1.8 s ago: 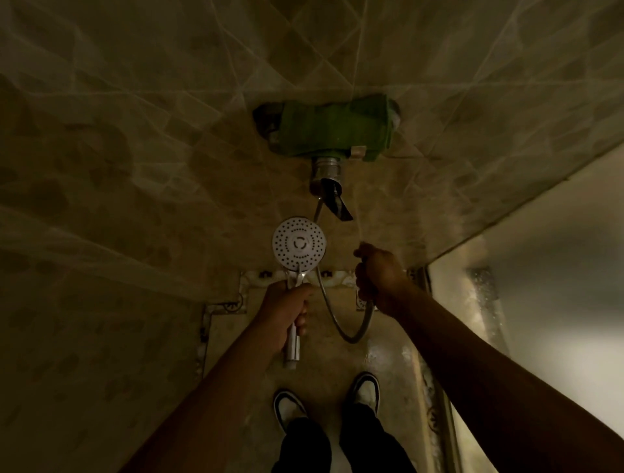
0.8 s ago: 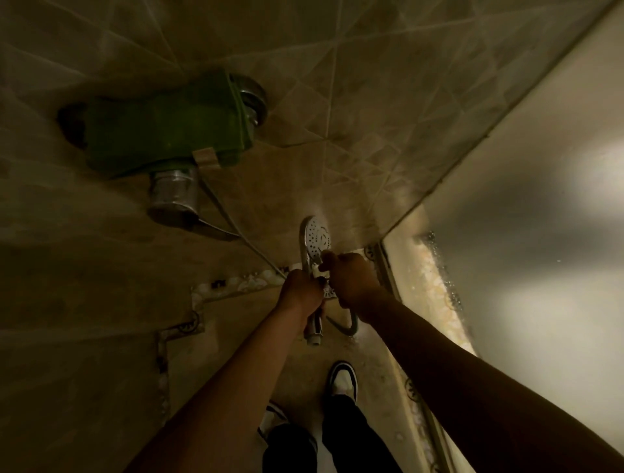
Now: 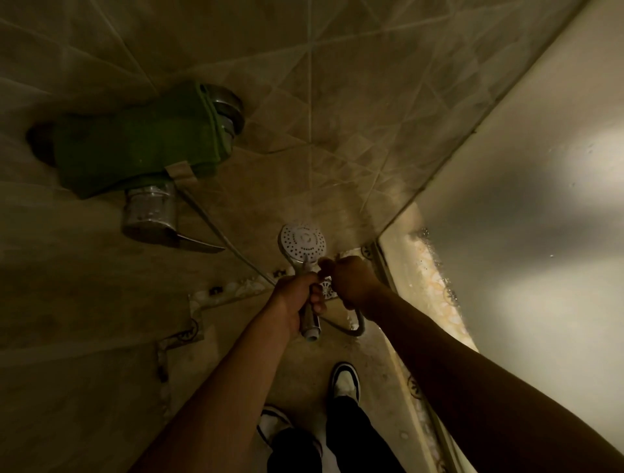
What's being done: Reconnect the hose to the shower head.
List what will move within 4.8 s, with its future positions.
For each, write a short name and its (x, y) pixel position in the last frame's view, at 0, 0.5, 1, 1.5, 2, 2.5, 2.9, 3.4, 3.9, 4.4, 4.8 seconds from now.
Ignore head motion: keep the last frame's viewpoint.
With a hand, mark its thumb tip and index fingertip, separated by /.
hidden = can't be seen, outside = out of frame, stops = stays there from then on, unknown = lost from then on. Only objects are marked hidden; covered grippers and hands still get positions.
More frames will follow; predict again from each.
chrome handheld shower head: (303, 250) (285, 256) (196, 279) (136, 310) (124, 313) (24, 354) outside outside outside hidden hidden
flexible metal shower hose: (351, 333) (336, 326) (264, 364) (213, 397) (235, 408) outside outside outside outside outside outside
chrome faucet lever: (193, 244) (193, 244) (193, 244) (182, 235) (189, 234) (193, 238) stops
left hand: (319, 283)/(316, 286) (300, 289)/(298, 291) (227, 306)/(222, 322) (173, 340)/(173, 353) (163, 342)/(170, 352) (77, 364)/(86, 400) (4, 396)/(10, 451) outside outside unknown
right hand: (324, 255)/(322, 278) (308, 252)/(302, 272) (240, 257)/(224, 276) (208, 241)/(195, 276) (211, 239)/(208, 271) (173, 373)/(167, 391) outside outside outside outside outside

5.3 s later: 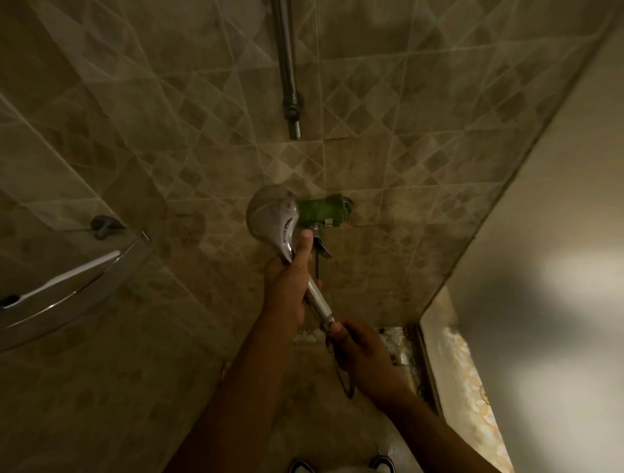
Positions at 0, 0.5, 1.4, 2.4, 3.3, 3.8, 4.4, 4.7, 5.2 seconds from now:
chrome handheld shower head: (276, 226) (269, 218) (231, 249) (257, 231) (238, 233) (248, 217) (242, 220) (227, 221) (264, 217)
flexible metal shower hose: (349, 393) (344, 388) (307, 276) (309, 271) (332, 379) (343, 383) (329, 374) (348, 374) (325, 380)
left hand: (312, 234)/(310, 255) (305, 246)/(292, 263) (287, 249)/(279, 263) (297, 251)/(291, 259) (297, 236)/(294, 241) (283, 241)/(283, 259) (298, 238)/(293, 249) (300, 232)/(284, 252) (312, 242)/(308, 242)
right hand: (332, 321)/(327, 341) (325, 321)/(318, 346) (318, 319)/(316, 340) (320, 314)/(320, 332) (322, 310)/(323, 311) (322, 313)/(310, 331) (322, 308)/(318, 315) (327, 304)/(314, 319) (333, 300)/(325, 309)

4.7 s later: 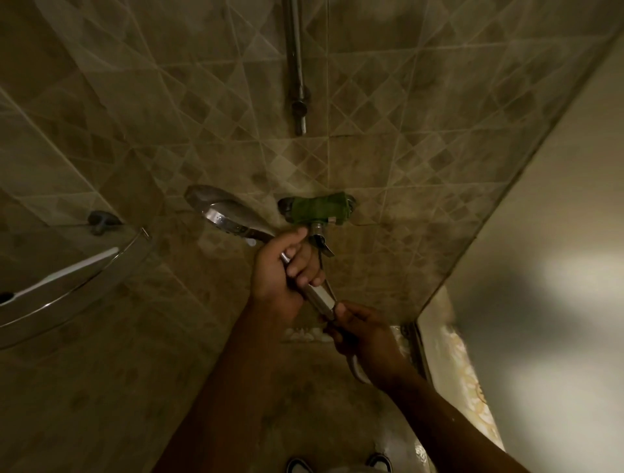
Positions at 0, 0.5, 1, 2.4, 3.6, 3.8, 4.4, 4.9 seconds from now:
chrome handheld shower head: (234, 218) (271, 216) (262, 207) (246, 223) (311, 28) outside outside hidden
flexible metal shower hose: (357, 377) (333, 383) (349, 389) (334, 383) (338, 278) (333, 233) (348, 57) outside
left hand: (309, 231)/(293, 252) (320, 241)/(315, 241) (308, 237)/(299, 252) (305, 238)/(293, 255) (333, 109)/(336, 94) (325, 27)/(327, 5) outside outside
right hand: (335, 305)/(322, 320) (340, 301)/(332, 310) (332, 303)/(320, 325) (318, 311)/(319, 329) (330, 163)/(332, 148) (325, 96)/(328, 77) outside outside

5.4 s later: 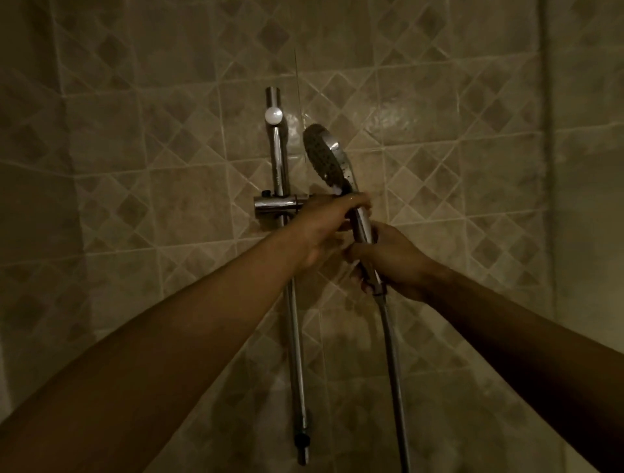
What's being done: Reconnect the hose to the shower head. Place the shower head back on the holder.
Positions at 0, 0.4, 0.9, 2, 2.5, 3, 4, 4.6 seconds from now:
chrome handheld shower head: (334, 169) (400, 229) (475, 445) outside outside outside outside outside
flexible metal shower hose: (395, 385) (447, 451) outside outside outside outside outside outside
left hand: (370, 197)/(370, 208) (428, 256)/(430, 269) outside outside outside outside outside outside
right hand: (345, 255)/(345, 246) (396, 270)/(390, 280) outside outside outside outside outside outside

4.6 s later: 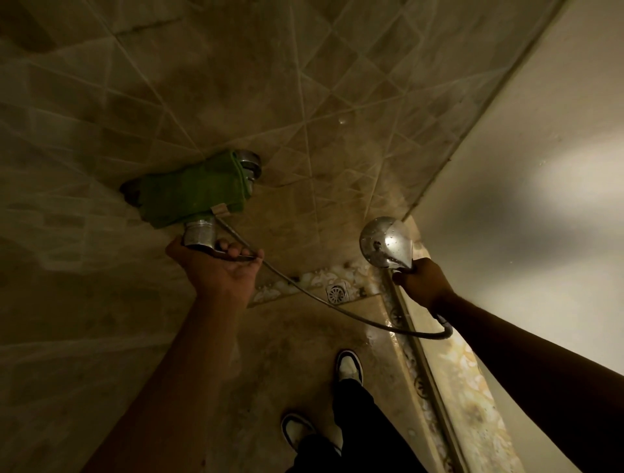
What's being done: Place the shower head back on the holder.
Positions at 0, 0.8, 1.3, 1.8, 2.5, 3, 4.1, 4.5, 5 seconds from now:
chrome handheld shower head: (389, 250) (374, 252) (339, 209) outside hidden hidden hidden hidden hidden
flexible metal shower hose: (363, 320) (355, 318) (348, 365) (288, 430) hidden hidden hidden hidden hidden
chrome faucet lever: (229, 257) (219, 254) (215, 266) (215, 266) hidden hidden hidden hidden hidden
left hand: (179, 238)/(219, 245) (182, 234)/(215, 237) (269, 296)/(278, 297) (280, 153)/(310, 119) unknown
right hand: (398, 279)/(402, 285) (384, 278)/(389, 284) (345, 244)/(346, 223) (122, 2)/outside unknown

